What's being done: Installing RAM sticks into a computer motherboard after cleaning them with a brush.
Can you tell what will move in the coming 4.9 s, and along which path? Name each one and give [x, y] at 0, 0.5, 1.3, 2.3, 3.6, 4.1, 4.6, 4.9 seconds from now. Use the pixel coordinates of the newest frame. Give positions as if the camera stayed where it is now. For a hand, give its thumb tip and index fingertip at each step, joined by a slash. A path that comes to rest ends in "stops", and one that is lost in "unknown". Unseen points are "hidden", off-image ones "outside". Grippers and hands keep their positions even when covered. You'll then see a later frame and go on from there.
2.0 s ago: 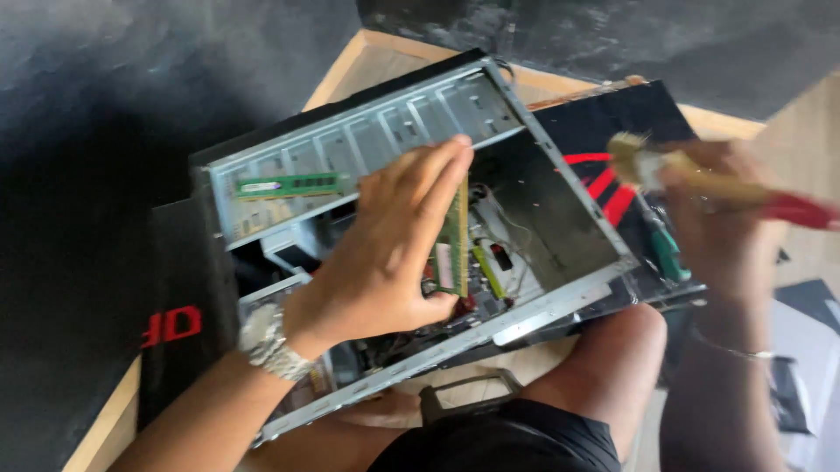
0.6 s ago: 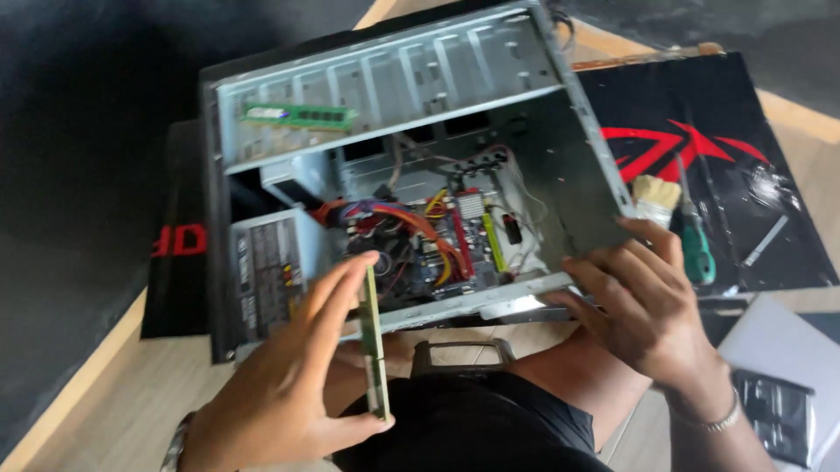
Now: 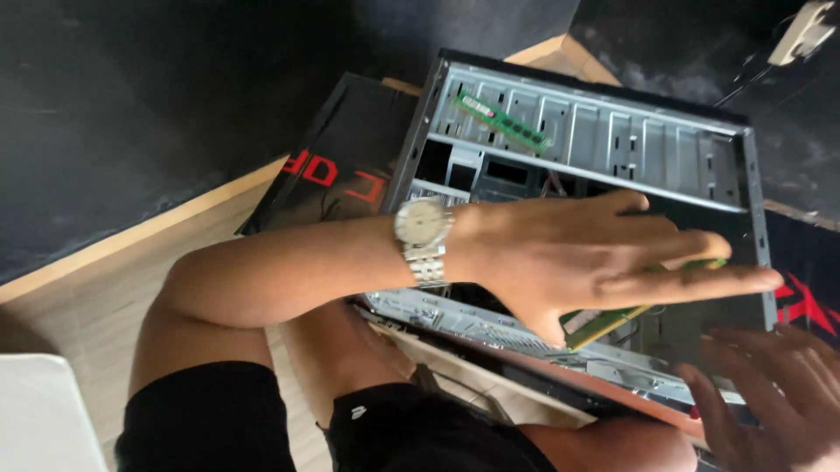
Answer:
green RAM stick: [630, 309] [668, 271] [718, 221] [715, 226] [730, 309] [715, 300] [686, 281] [636, 269]
bundle of multicolored power cables: [560, 301] [560, 301] [560, 301] [560, 301] [529, 281] [487, 258] [467, 263] [468, 271]
left hand: [592, 315]/[749, 274] [695, 254]/[771, 309] [649, 188]/[734, 263] [658, 195]/[734, 265] [554, 300]/[582, 245] [571, 279]/[544, 263] [499, 227]/[489, 241] [492, 221]/[478, 238]
right hand: [689, 361]/[704, 348] [649, 326]/[658, 306] [647, 315]/[649, 301] [644, 314]/[648, 302] [699, 327]/[742, 325] [702, 326]/[729, 316] [694, 310]/[682, 286] [656, 296]/[648, 254]

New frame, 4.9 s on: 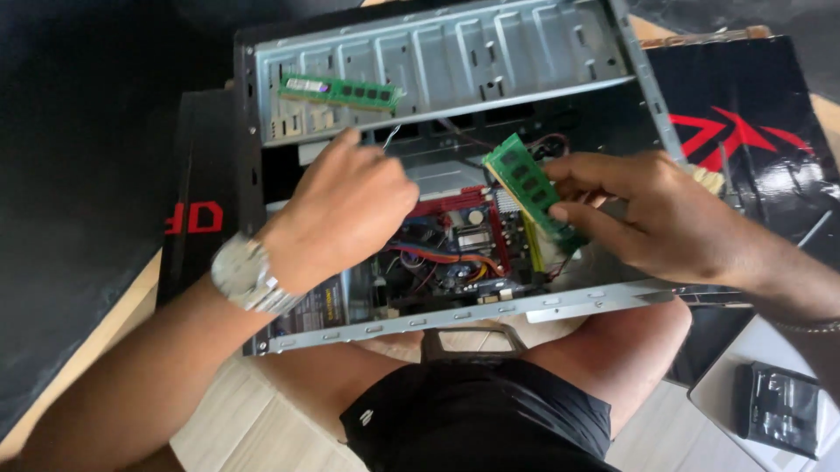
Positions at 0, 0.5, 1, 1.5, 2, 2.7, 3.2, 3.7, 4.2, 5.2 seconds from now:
green RAM stick: [534, 194] [452, 189] [430, 177] [422, 189] [419, 190] [418, 189] [419, 187] [430, 190] [444, 188] [446, 192]
bundle of multicolored power cables: [400, 245] [398, 241] [416, 254] [406, 260] [409, 249] [409, 246] [410, 246] [413, 254] stops
left hand: [380, 199]/[372, 224] [391, 188]/[369, 212] [380, 201]/[373, 232] [366, 215]/[358, 228] [376, 190]/[378, 197] [378, 189]/[378, 201] [377, 190]/[380, 201] [385, 195]/[379, 216] [388, 199]/[389, 208] [392, 196]/[388, 213]
right hand: [562, 216]/[542, 171] [525, 189]/[488, 189] [483, 178]/[469, 179] [463, 178]/[451, 183] [456, 182]/[446, 187] [456, 185]/[448, 192] [455, 184]/[445, 190] [448, 185]/[430, 192] [484, 177]/[470, 181] [477, 187]/[478, 192]

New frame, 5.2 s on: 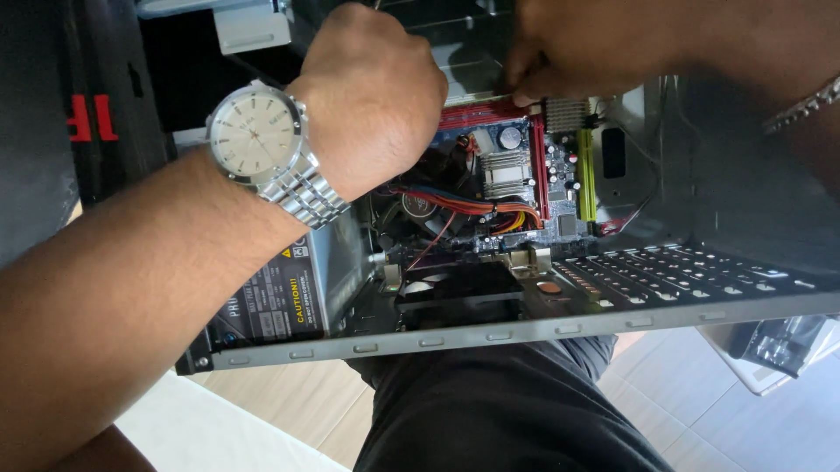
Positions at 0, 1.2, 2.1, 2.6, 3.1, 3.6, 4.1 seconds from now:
bundle of multicolored power cables: [427, 195] [410, 180] [427, 202] [428, 200] [399, 190] [492, 30] [492, 30]
left hand: [392, 106]/[386, 134] [385, 104]/[389, 104] [431, 114]/[416, 128] [438, 163]/[372, 167] [439, 120]/[385, 127] unknown
right hand: [522, 93]/[519, 99] [506, 94]/[517, 96] [504, 98]/[506, 103] outside/[491, 35] outside outside outside

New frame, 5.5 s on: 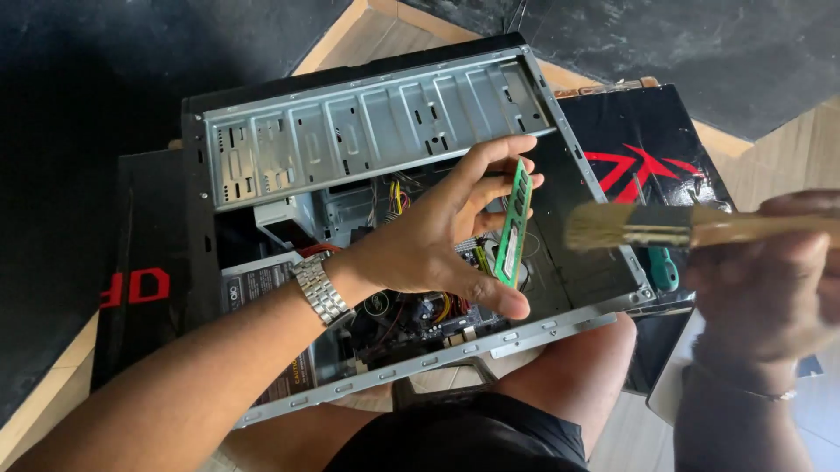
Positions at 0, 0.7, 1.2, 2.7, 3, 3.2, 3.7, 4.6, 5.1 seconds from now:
green RAM stick with white label: [514, 223] [521, 217] [515, 243] [510, 243] [516, 228] [526, 232] [509, 213] [518, 211] [528, 187]
paintbrush with red-tipped wooden handle: [709, 227] [684, 308] [683, 243] [613, 306] [646, 306] [672, 209] [662, 203] [628, 205] [617, 205]
left hand: [511, 309]/[537, 146] [513, 320]/[541, 131] [507, 328]/[541, 126] [493, 296]/[541, 161] [508, 316]/[539, 147] [519, 307]/[528, 122] [508, 285]/[531, 124] [499, 286]/[523, 152] [469, 212]/[497, 159]
right hand: [782, 231]/[767, 212] [631, 292]/[662, 234] [605, 223]/[600, 194] [569, 289]/[513, 254] [617, 275]/[585, 243] [598, 209]/[611, 184] [587, 207]/[603, 185] [608, 220]/[614, 232] [712, 186]/[705, 179]

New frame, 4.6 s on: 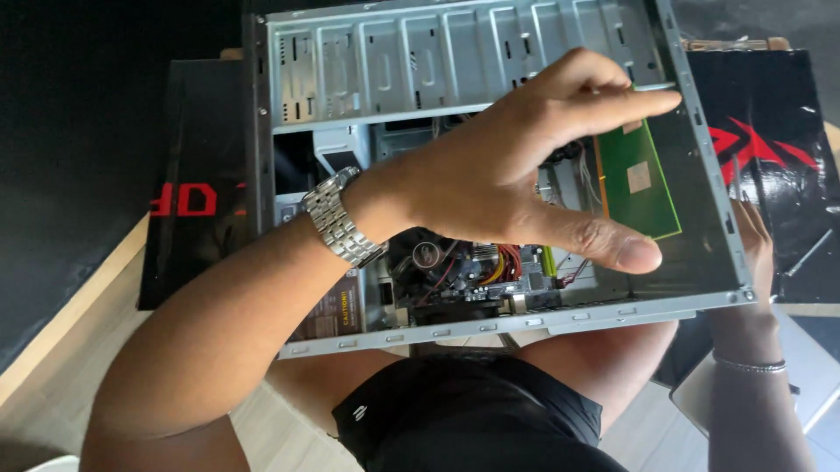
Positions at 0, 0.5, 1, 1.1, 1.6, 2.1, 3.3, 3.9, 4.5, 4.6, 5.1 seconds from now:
green RAM stick with white label: [637, 173] [660, 147] [610, 176] [605, 167] [582, 183] [527, 217] [448, 187] [415, 193] stops
paintbrush with red-tipped wooden handle: [746, 178] [721, 176] stops
bundle of multicolored power cables: [499, 260] [499, 260] [499, 260] [499, 260] [478, 232] [410, 155] [376, 159] [362, 158] [367, 155] stops
left hand: [624, 260]/[679, 96] [632, 161]/[622, 106] [611, 93]/[626, 186] [601, 124]/[569, 174] [472, 204]/[448, 206] [463, 249]/[385, 262] [404, 231]/[397, 239] [400, 222]/[392, 230] [400, 204]/[389, 214] [400, 207]/[392, 222] [402, 220]/[400, 221]
right hand: [697, 201]/[700, 215] outside/[839, 169] [598, 207]/[621, 208] [606, 191]/[626, 192] [604, 199]/[625, 217] [589, 211]/[585, 232] [497, 182]/[497, 201] [465, 200]/[471, 213] [466, 198]/[469, 216] [467, 199]/[468, 217] [456, 183]/[455, 195]

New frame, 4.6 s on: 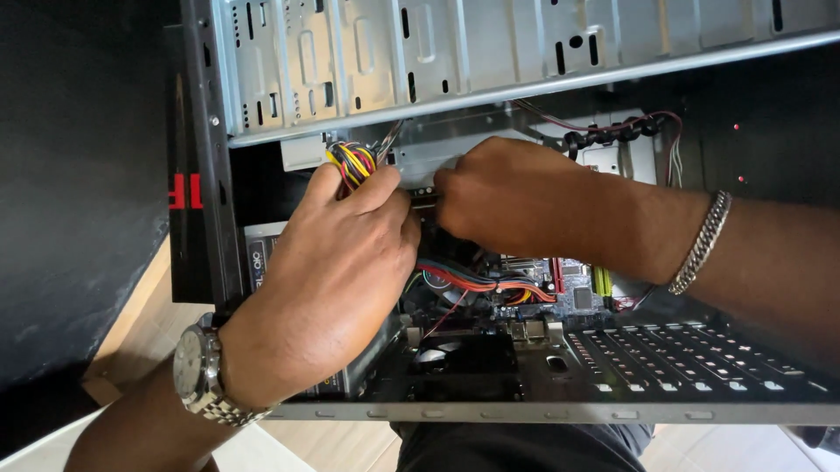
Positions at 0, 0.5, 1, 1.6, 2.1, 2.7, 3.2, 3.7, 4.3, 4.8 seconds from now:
green RAM stick with white label: [423, 195] [428, 197] [452, 200] [452, 197] [462, 186] [455, 187] [462, 187] [503, 213] stops
bundle of multicolored power cables: [353, 164] [360, 163] [362, 159] [369, 159] [380, 154] [397, 146] [405, 145] [388, 142] [396, 141] [463, 160]
left hand: [392, 233]/[381, 253] [399, 243]/[397, 243] [395, 247]/[390, 250] [403, 259]/[392, 271] [397, 290]/[391, 263] [414, 268]/[409, 265] [420, 246]/[416, 251] [412, 239]/[411, 246] [404, 235]/[430, 243] [440, 275]/[493, 212]
right hand: [489, 201]/[491, 225] [474, 184]/[472, 201] [525, 180]/[522, 191] [524, 187]/[521, 196] [505, 199]/[514, 209] [488, 190]/[501, 202] [512, 198]/[518, 190] [590, 265]/[577, 230] unknown

